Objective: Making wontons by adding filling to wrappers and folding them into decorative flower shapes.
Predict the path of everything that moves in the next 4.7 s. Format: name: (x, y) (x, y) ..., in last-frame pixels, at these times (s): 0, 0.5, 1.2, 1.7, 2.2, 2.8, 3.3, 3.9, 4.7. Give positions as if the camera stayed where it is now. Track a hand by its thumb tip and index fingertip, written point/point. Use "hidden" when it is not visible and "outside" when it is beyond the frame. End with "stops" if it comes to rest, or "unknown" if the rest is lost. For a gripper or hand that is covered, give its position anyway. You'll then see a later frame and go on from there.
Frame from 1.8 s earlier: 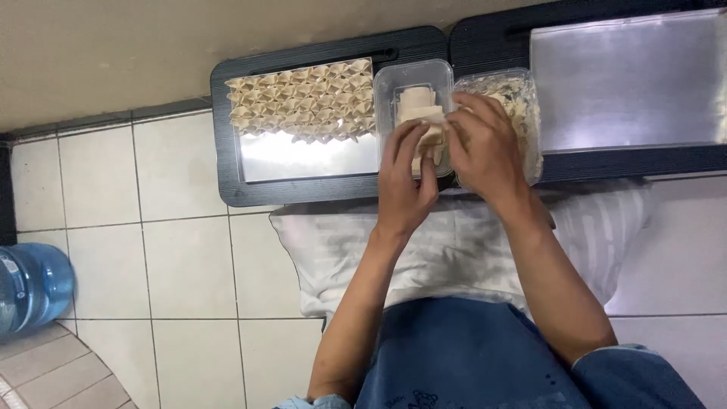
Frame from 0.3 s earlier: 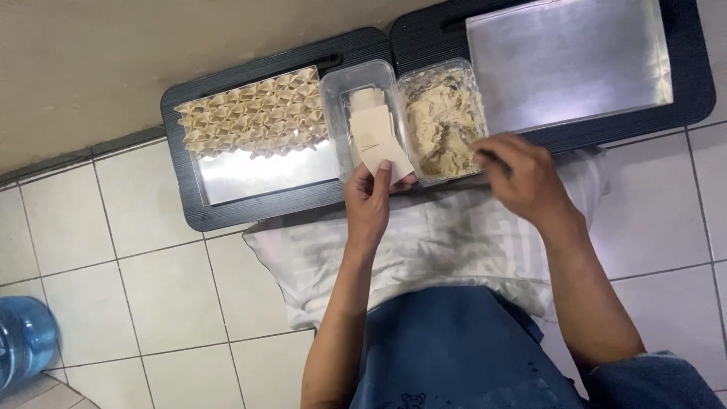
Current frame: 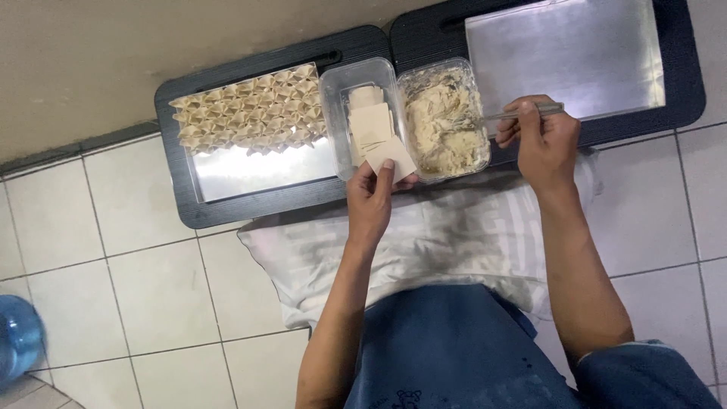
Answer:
square wonton wrapper: (391, 160) (392, 157) (393, 159) (381, 145) (366, 131) (393, 144) (390, 149) (378, 146) (375, 144)
metal fork: (504, 116) (510, 115) (493, 130) (500, 116) (516, 108) (495, 129) (505, 134) (489, 141) (484, 138)
left hand: (390, 159)/(403, 164) (391, 157)/(405, 162) (394, 158)/(407, 163) (378, 144)/(393, 149) (361, 134)/(376, 126) (380, 142)/(376, 177) (375, 152)/(375, 190) (361, 157)/(394, 164) (357, 152)/(383, 145)
right hand: (529, 100)/(505, 113) (540, 101)/(520, 108) (507, 117)/(494, 129) (529, 102)/(511, 110) (554, 95)/(535, 102) (534, 110)/(513, 117) (551, 121)/(529, 128) (529, 138)/(513, 143) (518, 138)/(506, 136)

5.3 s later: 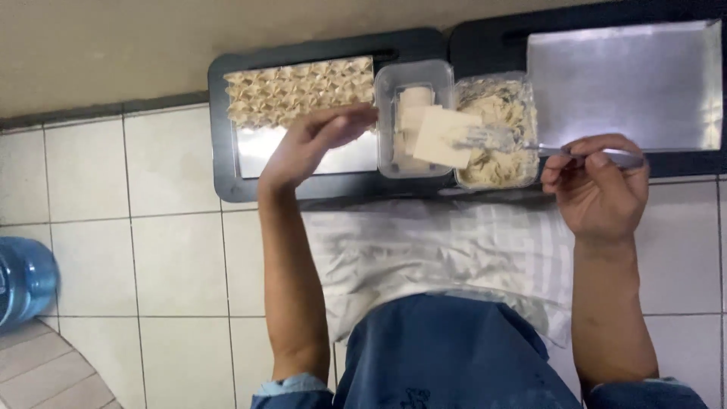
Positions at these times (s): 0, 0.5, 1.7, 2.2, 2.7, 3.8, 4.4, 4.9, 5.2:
square wonton wrapper: (446, 137) (438, 141) (444, 153) (444, 153) (436, 144) (439, 150) (431, 148) (444, 156) (440, 155)
metal fork: (548, 150) (543, 148) (549, 154) (549, 163) (557, 167) (546, 166) (546, 158) (549, 167) (550, 172)
left hand: (350, 120)/(372, 109) (424, 136)/(412, 172) (425, 158)/(451, 188) (428, 158)/(423, 199) (420, 158)/(448, 158) (423, 149)/(449, 170) (414, 158)/(440, 157) (422, 158)/(444, 167) (417, 158)/(442, 169)
right hand: (589, 155)/(577, 152) (580, 152)/(568, 150) (596, 162)/(581, 152) (601, 174)/(583, 172) (591, 181)/(572, 160) (582, 173)/(564, 171) (586, 177)/(572, 158) (591, 183)/(572, 175) (580, 184)/(563, 169)

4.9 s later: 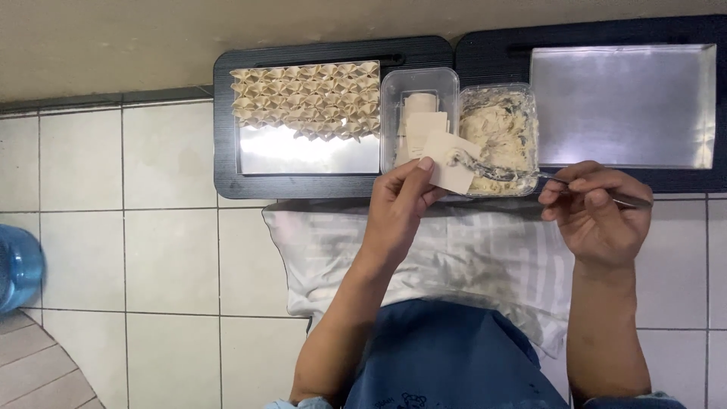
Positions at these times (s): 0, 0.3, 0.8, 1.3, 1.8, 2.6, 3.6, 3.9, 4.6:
metal fork: (551, 177) (552, 182) (551, 184) (543, 184) (551, 181) (561, 199) (558, 171) (531, 166) (551, 151)
left hand: (428, 163)/(450, 172) (424, 162)/(447, 175) (425, 165)/(429, 200) (429, 166)/(458, 163) (424, 171)/(444, 185) (427, 165)/(420, 202) (421, 161)/(436, 177) (416, 172)/(429, 163) (417, 171)/(431, 167)
right hand: (591, 194)/(573, 186) (580, 195)/(565, 180) (583, 202)/(569, 182) (574, 195)/(556, 190) (581, 201)/(571, 179) (579, 212)/(566, 193) (563, 172)/(555, 165) (526, 163)/(517, 159) (566, 147)/(552, 148)

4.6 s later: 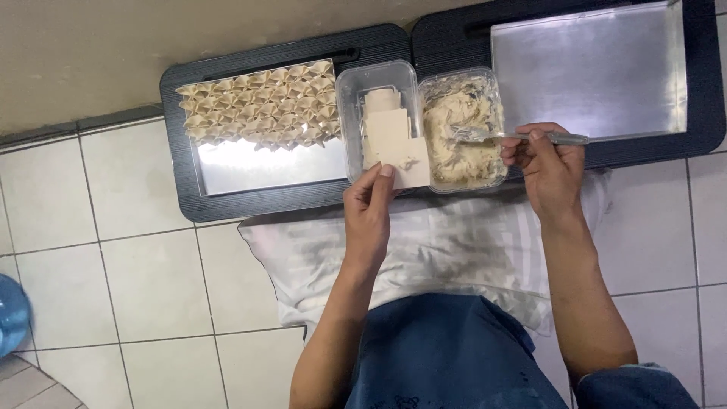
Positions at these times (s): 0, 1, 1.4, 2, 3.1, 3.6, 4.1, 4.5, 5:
square wonton wrapper: (404, 164) (399, 165) (399, 165) (409, 172) (397, 173) (388, 176) (391, 177) (392, 177) (402, 179)
metal fork: (519, 136) (509, 143) (520, 141) (540, 148) (516, 209) (507, 210) (523, 201) (526, 205) (523, 210)
left hand: (384, 175)/(397, 169) (381, 178)/(395, 172) (381, 178)/(394, 171) (394, 175)/(386, 210) (382, 180)/(376, 219) (371, 185)/(379, 219) (374, 186)/(377, 229) (378, 188)/(381, 226) (381, 185)/(402, 203)
right hand: (534, 131)/(520, 133) (512, 139)/(497, 138) (538, 137)/(522, 135) (568, 144)/(558, 146) (532, 228)/(516, 210) (517, 225)/(504, 210) (547, 215)/(525, 196) (538, 219)/(522, 202) (533, 224)/(521, 197)

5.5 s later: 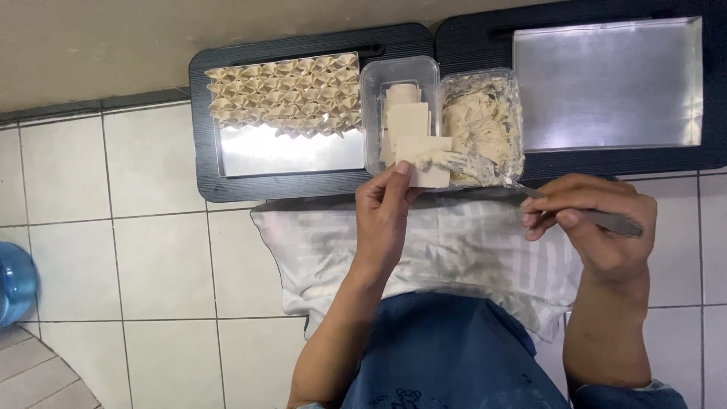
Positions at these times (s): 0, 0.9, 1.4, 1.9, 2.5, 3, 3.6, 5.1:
metal fork: (540, 195) (543, 196) (541, 194) (541, 189) (550, 195) (560, 199) (569, 197) hidden
left hand: (405, 165)/(424, 184) (413, 165)/(433, 177) (410, 166)/(433, 175) (408, 170)/(433, 171) (403, 164)/(427, 177) (401, 160)/(424, 171) (398, 163)/(425, 168) (407, 176)/(433, 186)
right hand: (559, 214)/(536, 204) (549, 209)/(542, 184) (559, 212)/(543, 195) (553, 206)/(543, 184) (565, 208)/(548, 195) (579, 214)/(558, 200) (585, 211)/(567, 193) (438, 190)/(451, 181)

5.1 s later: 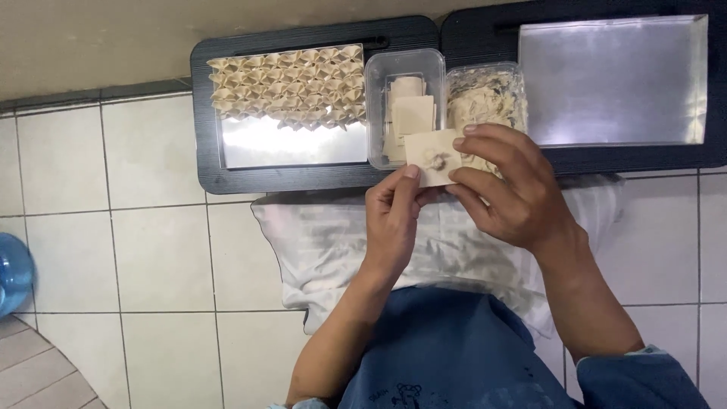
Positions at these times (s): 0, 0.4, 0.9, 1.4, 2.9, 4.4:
square wonton wrapper: (434, 158) (440, 160) (438, 167) (435, 167) (452, 166) (445, 172)
left hand: (414, 167)/(439, 177) (423, 191)/(436, 145) (442, 189)/(433, 153) (440, 176)/(442, 163) (439, 187)/(419, 177) (450, 191)/(444, 177)
right hand: (444, 181)/(458, 172) (458, 175)/(463, 174) (455, 171)/(463, 170) (453, 164)/(461, 163) (466, 154)/(468, 135) (452, 170)/(460, 156)

